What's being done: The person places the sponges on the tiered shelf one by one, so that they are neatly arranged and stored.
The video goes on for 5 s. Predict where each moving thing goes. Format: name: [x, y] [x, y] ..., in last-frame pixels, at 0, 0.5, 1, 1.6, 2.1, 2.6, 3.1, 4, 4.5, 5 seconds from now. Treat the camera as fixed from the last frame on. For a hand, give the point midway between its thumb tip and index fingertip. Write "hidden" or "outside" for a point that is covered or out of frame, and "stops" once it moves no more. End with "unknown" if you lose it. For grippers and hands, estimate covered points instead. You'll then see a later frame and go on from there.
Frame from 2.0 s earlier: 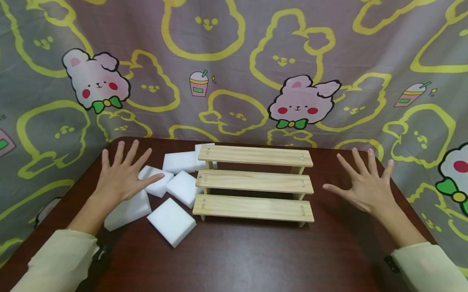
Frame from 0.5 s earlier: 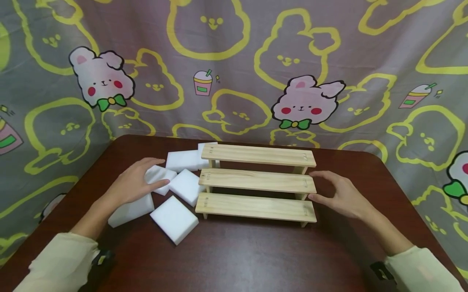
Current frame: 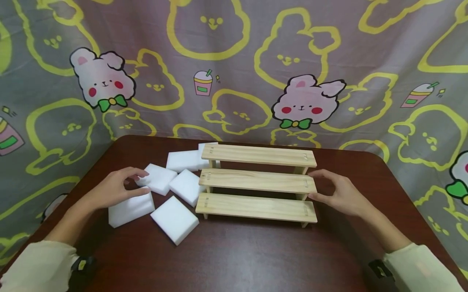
white rectangular sponge: [132, 208] [131, 206] [130, 206] [128, 201] [142, 187] [157, 175] [171, 165] [189, 153] [203, 151] [218, 149]
left hand: [147, 184] [138, 196] [137, 203] [134, 198] [144, 186] [159, 174] [172, 167] [189, 155] [203, 153] [219, 150]

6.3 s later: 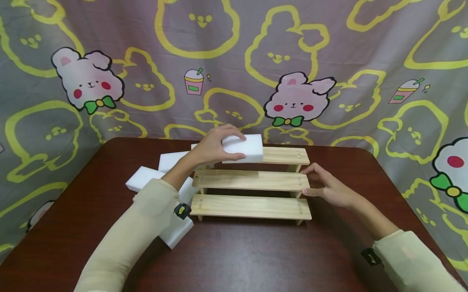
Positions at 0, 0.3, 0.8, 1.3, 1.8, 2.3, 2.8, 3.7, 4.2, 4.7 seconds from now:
white rectangular sponge: [243, 148] [250, 147] [264, 146] [274, 147] stops
left hand: [245, 149] [253, 147] [266, 146] [277, 147] [280, 147] [281, 148] [280, 145] [237, 139] [217, 141] [195, 145]

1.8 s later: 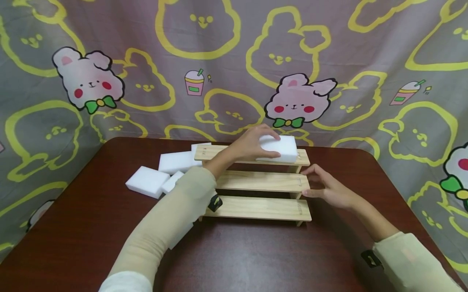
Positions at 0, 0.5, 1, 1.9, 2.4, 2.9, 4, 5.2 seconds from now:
left hand: [280, 148] [281, 150] [280, 147] [237, 141] [217, 142] [195, 146] [162, 159] [149, 178]

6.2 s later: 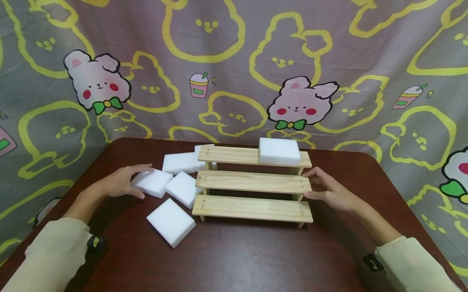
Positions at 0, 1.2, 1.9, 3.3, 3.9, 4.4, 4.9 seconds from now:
white rectangular sponge: [152, 182] [144, 181] [141, 174] [159, 165] [162, 162] [165, 158] [169, 153]
left hand: [149, 183] [141, 182] [136, 176] [153, 167] [156, 164] [157, 162] [161, 157]

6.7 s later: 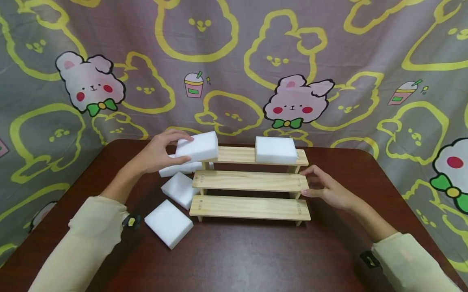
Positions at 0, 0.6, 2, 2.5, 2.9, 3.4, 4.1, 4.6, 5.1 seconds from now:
white rectangular sponge: [197, 148] [211, 146] [225, 148] stops
left hand: [190, 150] [205, 149] [220, 150] [221, 149] [221, 149] [221, 149] [200, 144] [189, 157] [180, 176]

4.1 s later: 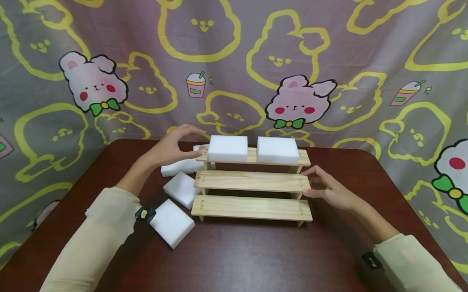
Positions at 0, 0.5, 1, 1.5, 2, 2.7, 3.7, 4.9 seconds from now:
white rectangular sponge: [171, 223] [171, 223] [171, 223] [170, 223] [165, 217] [155, 208] [152, 204] [161, 185]
left hand: [202, 144] [191, 157] [182, 176] [167, 203] [162, 203] [154, 204] [146, 200] [153, 183]

